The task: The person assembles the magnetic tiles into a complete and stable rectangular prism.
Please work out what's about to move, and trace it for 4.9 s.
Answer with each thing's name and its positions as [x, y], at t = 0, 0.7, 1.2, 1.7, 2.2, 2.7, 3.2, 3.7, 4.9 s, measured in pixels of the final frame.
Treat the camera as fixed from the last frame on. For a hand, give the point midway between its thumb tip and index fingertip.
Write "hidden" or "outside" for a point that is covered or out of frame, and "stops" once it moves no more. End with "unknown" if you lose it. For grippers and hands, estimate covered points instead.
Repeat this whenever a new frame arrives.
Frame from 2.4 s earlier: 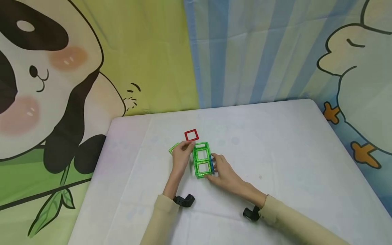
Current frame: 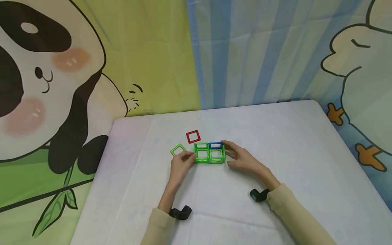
red square magnetic tile: [194, 137] [194, 137] [194, 137] [194, 137] [194, 138] [188, 141] [188, 138] [201, 142] [217, 151]
left hand: [194, 155] [186, 143] [189, 135] [194, 136] [193, 138] [187, 141] [187, 139] [201, 144] [217, 152]

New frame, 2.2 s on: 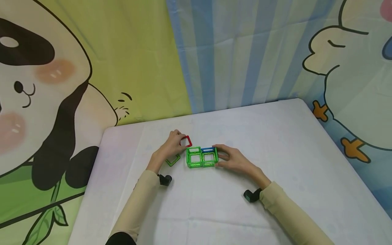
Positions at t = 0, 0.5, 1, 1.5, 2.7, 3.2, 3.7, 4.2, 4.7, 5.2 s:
red square magnetic tile: [185, 142] [179, 145] [179, 143] [192, 146] [209, 153] stops
left hand: [185, 142] [179, 145] [179, 144] [193, 147] [208, 155] [210, 154] [204, 150] [177, 147] [171, 154] [171, 157]

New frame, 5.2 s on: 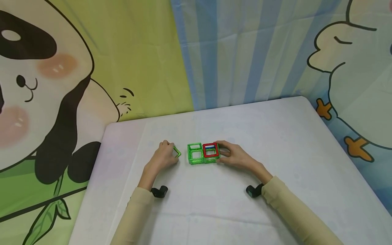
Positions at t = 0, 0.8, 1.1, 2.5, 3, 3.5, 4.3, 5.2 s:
green magnetic tile box: [203, 154] [203, 154] [203, 154] [204, 154] [204, 154] [203, 154] [204, 153] [201, 144]
blue square magnetic tile: [209, 147] [209, 147] [209, 147] [209, 147] [209, 147] [209, 147] [210, 147] [207, 139]
red square magnetic tile: [211, 150] [211, 150] [211, 150] [211, 150] [211, 150] [211, 150] [211, 150] [208, 141]
green square magnetic tile: [174, 152] [174, 148] [178, 145] [195, 150] [195, 150] [196, 151] [195, 151] [192, 142]
left hand: [173, 153] [174, 147] [179, 145] [197, 152] [197, 151] [197, 151] [189, 153] [188, 144]
right hand: [214, 153] [214, 153] [214, 153] [214, 152] [214, 153] [214, 153] [214, 152] [212, 143]

